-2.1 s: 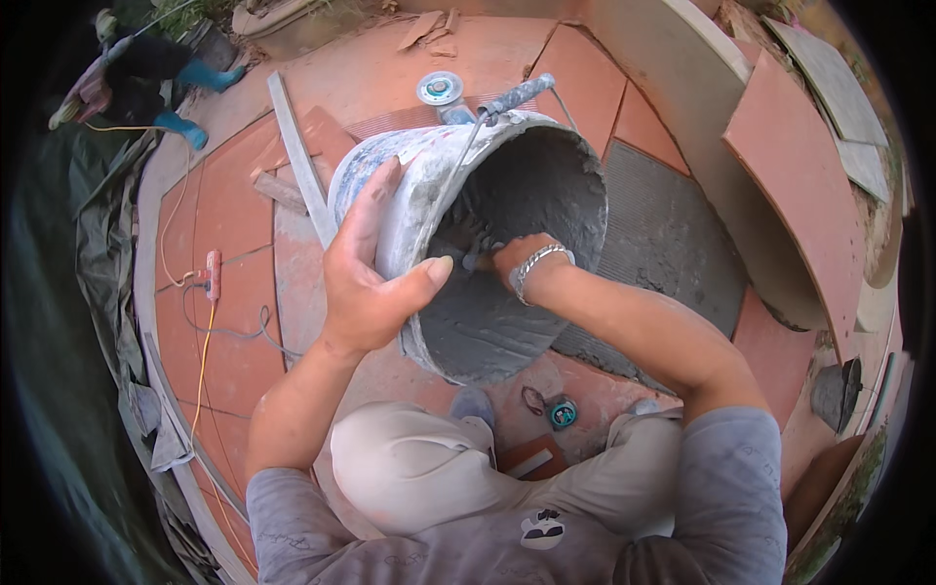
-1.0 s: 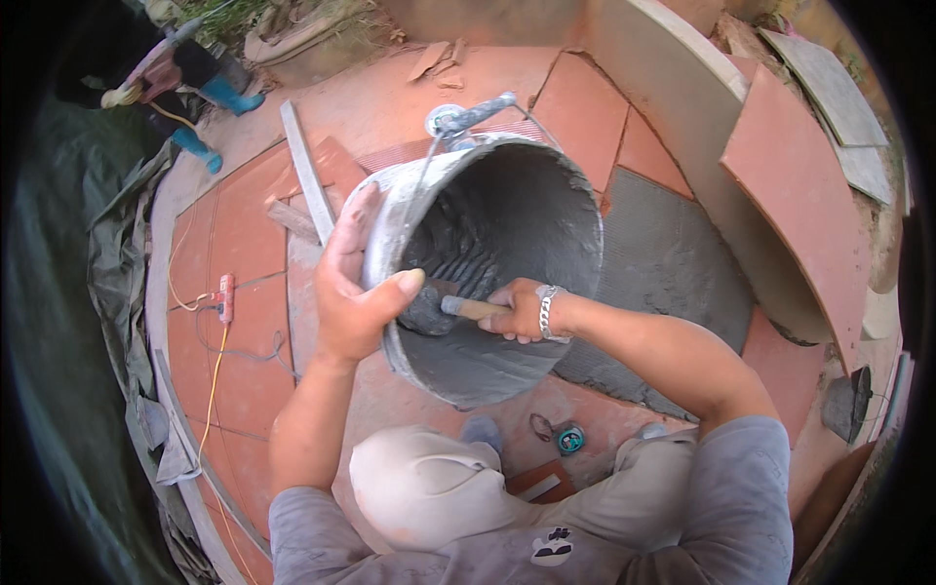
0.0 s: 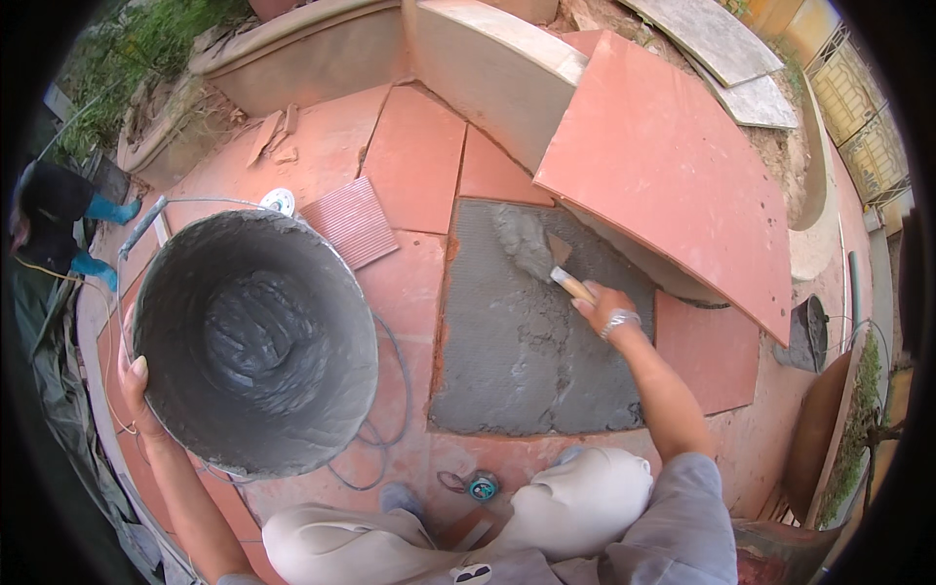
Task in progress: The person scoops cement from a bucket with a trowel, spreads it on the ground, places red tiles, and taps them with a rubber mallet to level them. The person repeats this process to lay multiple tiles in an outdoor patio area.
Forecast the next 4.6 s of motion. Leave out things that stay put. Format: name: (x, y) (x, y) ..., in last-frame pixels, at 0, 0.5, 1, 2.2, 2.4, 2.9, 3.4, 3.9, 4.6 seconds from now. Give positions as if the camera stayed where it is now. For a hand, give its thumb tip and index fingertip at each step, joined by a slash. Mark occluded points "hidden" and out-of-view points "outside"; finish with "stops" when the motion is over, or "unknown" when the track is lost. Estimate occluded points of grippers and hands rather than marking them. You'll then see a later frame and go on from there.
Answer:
notched trowel with wooden handle: (547, 260) (538, 246) (520, 368) (552, 312) (517, 284) (614, 307) (582, 357) (522, 243) (568, 423)
left hand: (138, 361)/(145, 304) (139, 348)/(149, 295) (130, 352)/(148, 322) (128, 356)/(153, 328) (129, 350)/(150, 327) (127, 352)/(155, 329) (134, 354)/(153, 322) (136, 356)/(150, 313) (121, 355)/(150, 332)
right hand: (581, 301)/(589, 289) (569, 283)/(571, 266) (562, 390)/(555, 372) (552, 352)/(565, 345) (518, 329)/(530, 321) (608, 350)/(622, 341) (602, 386)/(606, 368) (551, 280)/(555, 268) (616, 429)/(609, 417)

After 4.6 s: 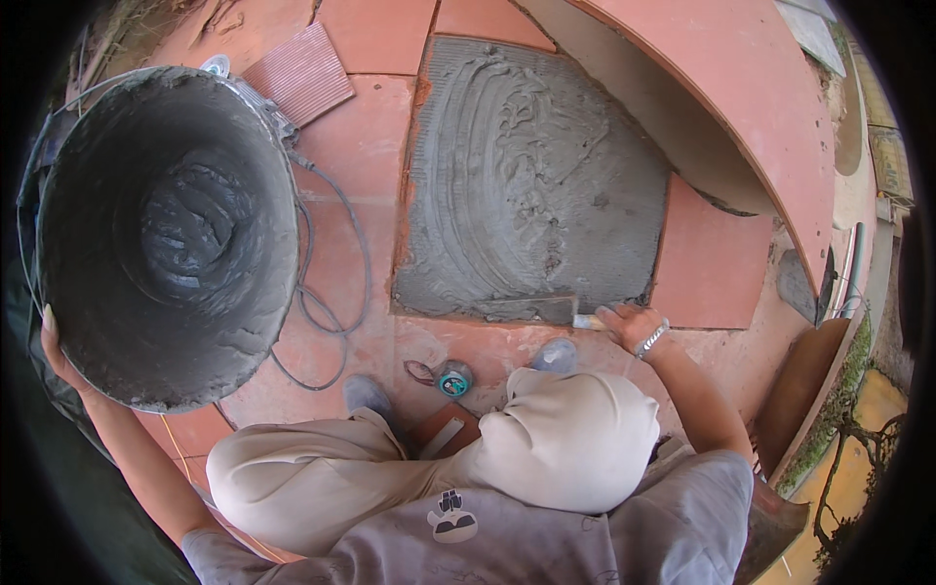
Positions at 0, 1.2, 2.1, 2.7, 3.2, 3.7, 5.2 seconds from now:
large white cement bucket: (170, 237) (169, 237) (199, 225) (166, 220) (161, 218) (153, 216) (153, 216)
notched trowel with wooden handle: (556, 310) (645, 252) (658, 270) (658, 379) (649, 394) (675, 397) (675, 397)
left hand: (53, 314)/(73, 273) (57, 308)/(77, 272) (66, 306)/(78, 272) (67, 324)/(73, 293) unknown
right hand: (610, 327)/(603, 311) (641, 309)/(656, 297) (631, 326)/(643, 321) (632, 387)/(627, 393) (636, 400)/(640, 413) (660, 347)/(664, 349) (647, 310)/(641, 318)

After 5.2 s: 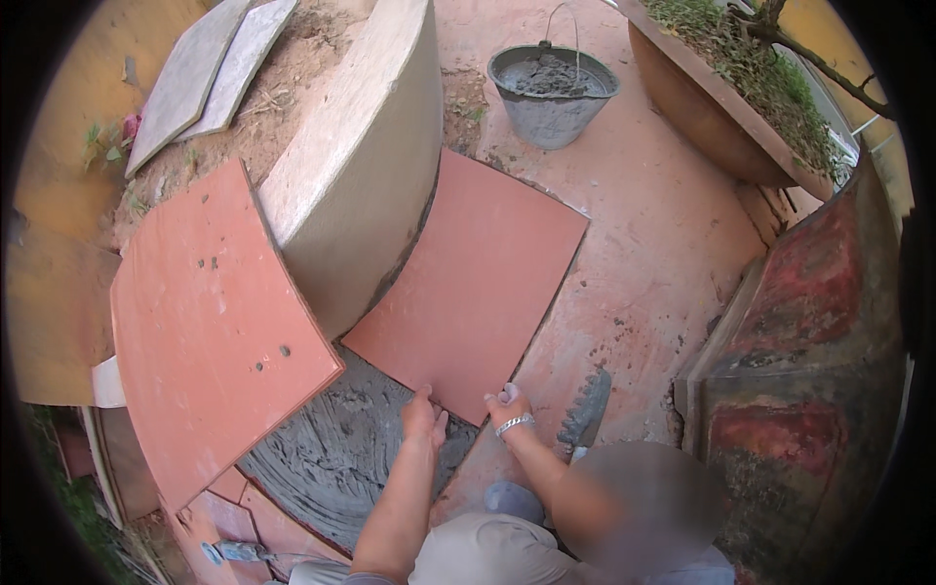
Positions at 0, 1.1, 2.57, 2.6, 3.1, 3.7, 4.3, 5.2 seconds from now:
notched trowel with wooden handle: (582, 424) (582, 424) (582, 424) (582, 424) (560, 499) (489, 463) (450, 502) (334, 470)
red tile with curved cut edge: (468, 281) (470, 287) (596, 342) (596, 343) (606, 350) (609, 344) (562, 384) (562, 384)
left hand: (429, 386)/(435, 385) (434, 389)/(425, 375) (565, 439)/(564, 444) (565, 438)/(565, 446) (575, 433)/(578, 442) (588, 432)/(586, 433) (464, 473)/(469, 446) unknown
right hand: (485, 395)/(507, 386) (541, 280)/(534, 294) (667, 360)/(657, 369) (665, 372)/(656, 379) (549, 467)/(559, 451) (519, 502)/(519, 484) (489, 504)/(475, 476) (384, 481)/(379, 465)

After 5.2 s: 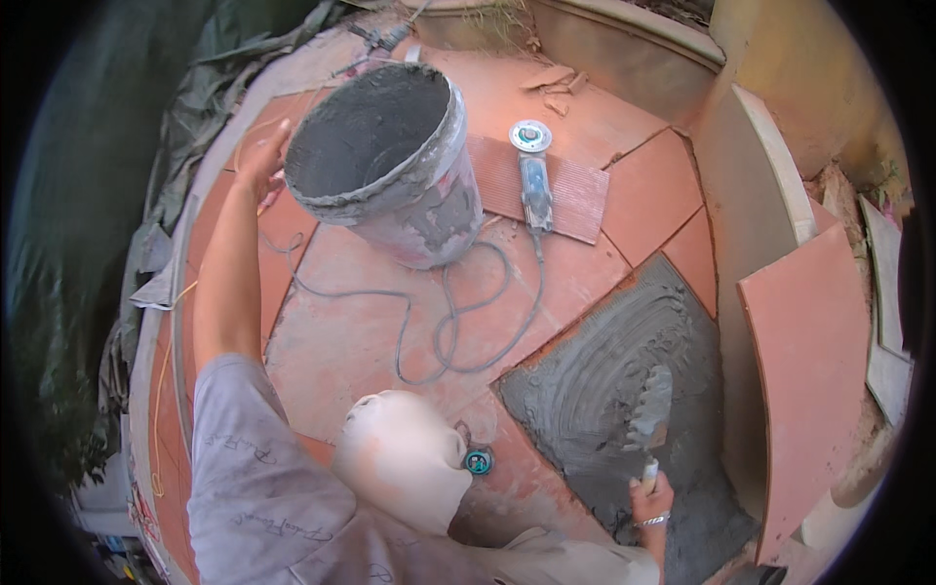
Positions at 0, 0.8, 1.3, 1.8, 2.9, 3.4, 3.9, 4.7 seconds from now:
large white cement bucket: (392, 161) (438, 212) (457, 243) (459, 245) (463, 248) (463, 247) (462, 246) (467, 255)
notched trowel with wooden handle: (651, 429) (460, 210) (455, 224) (473, 216) (474, 238) (463, 259) (458, 272) (493, 256)
left hand: (289, 121)/(281, 138) (344, 176)/(352, 149) (364, 232)/(375, 164) (375, 243)/(380, 172) (378, 244)/(382, 180) unknown
right hand: (634, 483)/(645, 480) (535, 336)/(545, 283) (464, 261)/(475, 244) (483, 259)/(494, 241) (486, 295)/(491, 279) (482, 322)/(482, 307) (471, 311)/(472, 289) (497, 288)/(504, 286)

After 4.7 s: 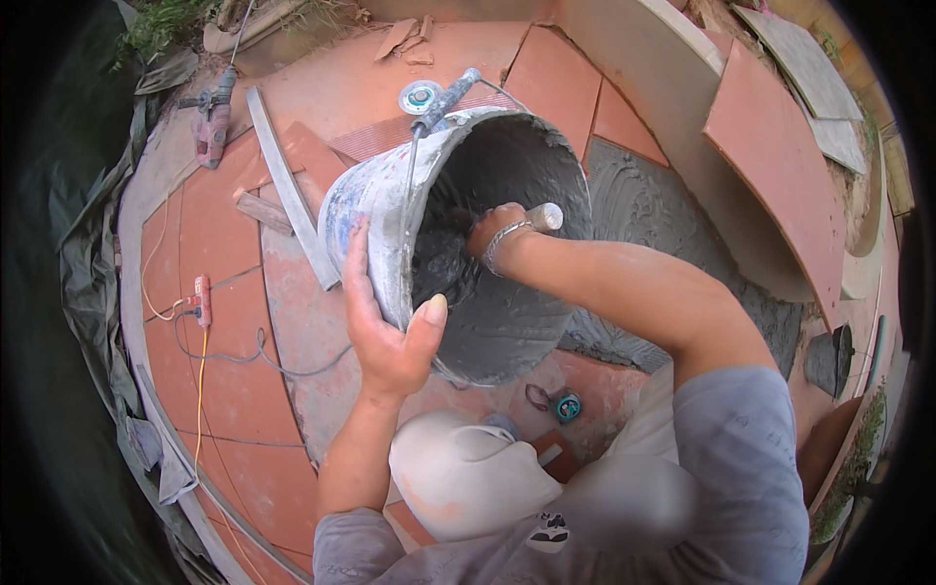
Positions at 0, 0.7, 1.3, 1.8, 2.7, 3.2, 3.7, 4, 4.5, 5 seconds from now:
large white cement bucket: (461, 241) (465, 241) (476, 243) (414, 222) (348, 202) (325, 219) (303, 225) (288, 226) (288, 232) (305, 236)
notched trowel with wooden handle: (475, 227) (449, 285) (425, 289) (530, 242) (747, 332) (735, 340) (765, 360) (725, 352) (695, 381) (680, 372)
left hand: (438, 303)/(364, 229) (442, 306)/(365, 229) (413, 297)/(346, 222) (286, 259)/(288, 221) (241, 237)/(261, 219) (245, 240)/(264, 228) (227, 258)/(248, 248) (201, 267)/(224, 258) (194, 277)/(217, 265) (206, 282)/(229, 265)
right hand: (489, 254)/(491, 247) (472, 292)/(483, 281) (443, 298)/(465, 301) (590, 278)/(592, 278) (742, 367)/(749, 367) (730, 363)/(731, 369) (752, 374)/(756, 379) (719, 384)/(726, 380) (702, 401)/(699, 391) (697, 401)/(696, 384)

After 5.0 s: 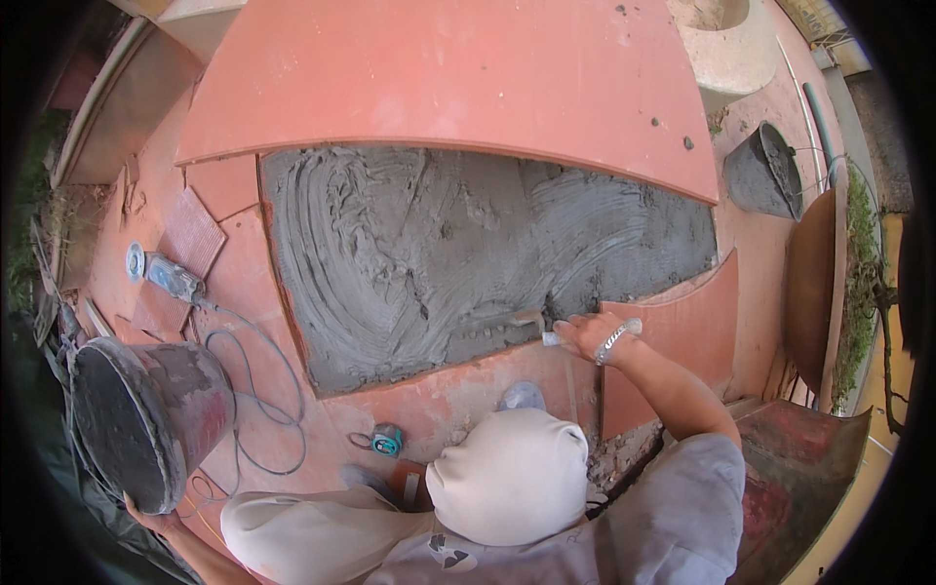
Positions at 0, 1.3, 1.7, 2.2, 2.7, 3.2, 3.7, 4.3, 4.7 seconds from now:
large white cement bucket: (149, 421) hidden hidden hidden (145, 400) (164, 457) (168, 465) (161, 449) (153, 413)
notched trowel with wooden handle: (524, 325) (668, 220) (701, 243) (693, 233) (540, 263) (221, 344) (201, 378) (181, 419) (265, 352)
right hand: (567, 348)/(558, 325) (658, 244)/(666, 248) (683, 259)/(689, 268) (673, 256)/(680, 258) (566, 333)/(573, 317) (221, 361)/(218, 344) (255, 416)/(251, 404) (201, 437)/(204, 416) (327, 392)/(342, 361)

